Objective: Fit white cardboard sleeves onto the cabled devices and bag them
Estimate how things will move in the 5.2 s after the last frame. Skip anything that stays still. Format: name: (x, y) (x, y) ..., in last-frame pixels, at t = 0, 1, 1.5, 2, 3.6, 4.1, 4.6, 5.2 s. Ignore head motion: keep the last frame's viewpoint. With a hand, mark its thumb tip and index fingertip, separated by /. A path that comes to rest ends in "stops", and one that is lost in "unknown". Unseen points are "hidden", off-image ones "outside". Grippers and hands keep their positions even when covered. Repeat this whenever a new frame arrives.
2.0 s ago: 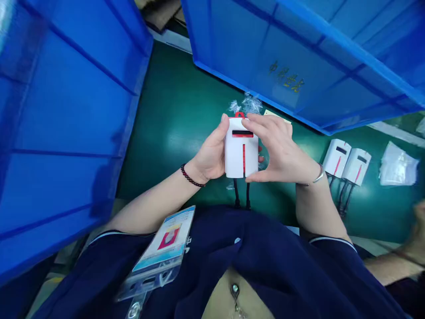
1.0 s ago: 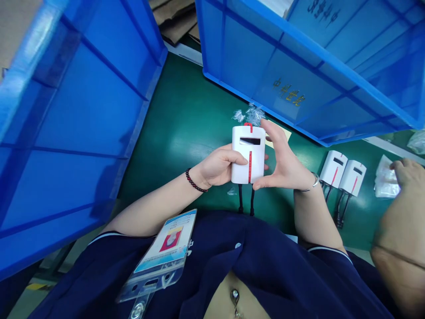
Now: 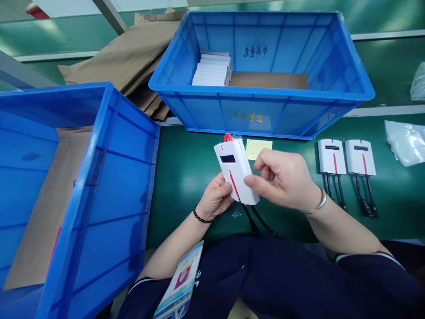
white-sleeved cabled device: (236, 171) (254, 183) (249, 175) (240, 168) (319, 163) (316, 161) (313, 159) (313, 159)
red cabled device: hidden hidden hidden hidden (67, 247) (40, 261) outside (232, 159)
left hand: (233, 184)/(238, 174) (247, 198)/(245, 189) (242, 184)/(241, 184) (244, 187)/(240, 181) unknown
right hand: (240, 177)/(260, 178) (269, 173)/(263, 153) (261, 155)/(262, 140) (247, 189)/(252, 192) (300, 180)/(315, 160) unknown

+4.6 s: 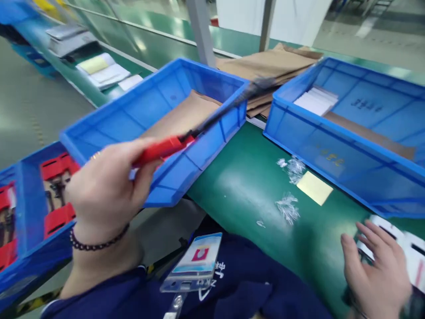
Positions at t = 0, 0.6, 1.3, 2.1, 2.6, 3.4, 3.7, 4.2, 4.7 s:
red cabled device: (159, 151) (294, 177) (283, 177) (282, 178) (281, 179) (277, 185) (282, 188) (283, 201) (284, 205)
left hand: (158, 160)/(152, 134) (272, 159)/(294, 164) (270, 168)/(289, 173) (272, 172)/(290, 179) (270, 175)/(290, 182) (290, 197)/(283, 180) (292, 204)/(289, 186) (293, 222)/(291, 196) (291, 224)/(291, 199)

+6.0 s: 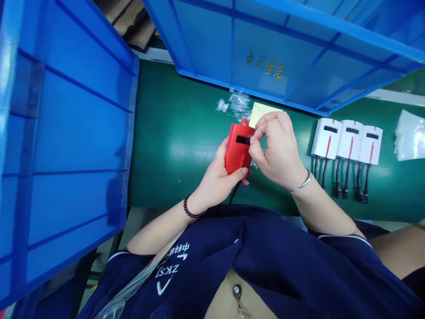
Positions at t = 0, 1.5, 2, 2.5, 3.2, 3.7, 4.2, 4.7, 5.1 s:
red cabled device: (239, 149) (353, 124) (359, 126) outside (351, 97) (334, 97) (327, 102) (309, 123) (300, 105)
white two-piece sleeve: hidden outside outside (290, 31) (243, 134) (248, 132) (245, 127) (229, 127) (222, 112)
left hand: (255, 169)/(240, 136) (212, 22)/(210, 29) outside (288, 20)/outside (233, 139)/(234, 119) (249, 151)/(223, 124) (223, 128)/(229, 128) (223, 123)/(230, 114) (198, 109)/(229, 106)
right hand: (255, 139)/(254, 142) (297, 155)/(282, 156) (297, 154)/(285, 153) (313, 139)/(306, 134) (269, 138)/(270, 127) (277, 133)/(274, 135) (271, 136)/(269, 135) (248, 154)/(248, 138) (258, 144)/(252, 133)

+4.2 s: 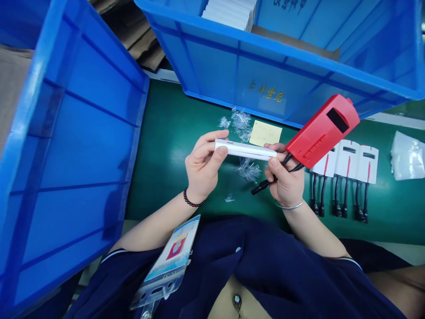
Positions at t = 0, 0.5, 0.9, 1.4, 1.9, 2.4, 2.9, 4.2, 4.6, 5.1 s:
red cabled device: (322, 132) (305, 149) (297, 132) (270, 125) (207, 134) (207, 141) (229, 165) (234, 157) (233, 159) (256, 164)
white two-piece sleeve: (246, 150) (230, 148) (224, 135) (224, 142) (225, 129) (213, 114) (258, 151) (233, 158) (233, 159) (256, 164)
left hand: (225, 150)/(230, 150) (225, 146)/(232, 135) (202, 134)/(231, 128) (189, 128)/(234, 126) (190, 145)/(227, 131) (219, 137)/(215, 125) (235, 177)/(246, 157) (214, 128)/(248, 144) (241, 167)/(249, 149) (257, 184)/(258, 166)
right hand: (270, 158)/(269, 157) (247, 174)/(248, 159) (257, 165)/(252, 153) (249, 172)/(261, 171) (230, 166)/(234, 153) (235, 177)/(232, 161) (261, 128)/(244, 108) (237, 191)/(222, 136) (242, 177)/(230, 130) (272, 136)/(263, 140)

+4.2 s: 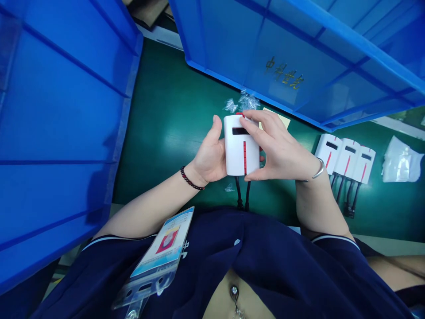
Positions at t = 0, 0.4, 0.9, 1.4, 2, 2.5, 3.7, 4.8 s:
red cabled device: (242, 145) (243, 146) (274, 156) (292, 173) (269, 154) (263, 144) (260, 155) (337, 152)
white two-piece sleeve: (242, 145) (243, 146) (274, 156) (292, 173) (269, 154) (263, 144) (260, 155) (337, 152)
left hand: (224, 109)/(258, 132) (251, 157)/(259, 138) (269, 175)/(269, 156) (271, 181)/(272, 168) (252, 166)/(252, 156) (253, 161)/(249, 149) (247, 123)/(235, 139) unknown
right hand: (243, 181)/(234, 119) (254, 167)/(243, 114) (292, 125)/(276, 130) (296, 127)/(282, 135) (265, 158)/(280, 173) (261, 168)/(271, 179) (271, 161)/(257, 167) (315, 160)/(346, 149)

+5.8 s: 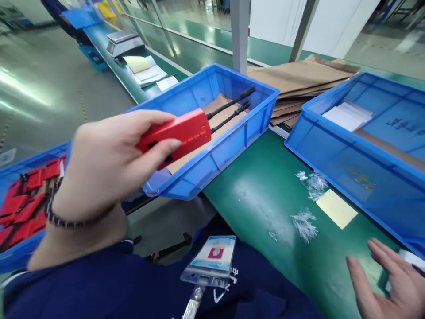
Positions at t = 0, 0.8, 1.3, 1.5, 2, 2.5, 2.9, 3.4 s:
red cabled device: (176, 138) (321, 208) (316, 205) (315, 206) (327, 205) (319, 209) (317, 217) (314, 216)
left hand: (181, 141)/(182, 127) (319, 195)/(318, 205) (313, 192)/(310, 200) (312, 195)/(309, 198) (320, 222)/(325, 200) (319, 213)/(319, 205) (317, 227)/(320, 213) (313, 228)/(317, 213)
right hand: (344, 254)/(380, 235) (310, 230)/(290, 222) (303, 227)/(291, 220) (305, 226)/(293, 220) (309, 227)/(300, 219) (336, 223)/(332, 217) (327, 213)/(328, 215) (325, 212)/(330, 217)

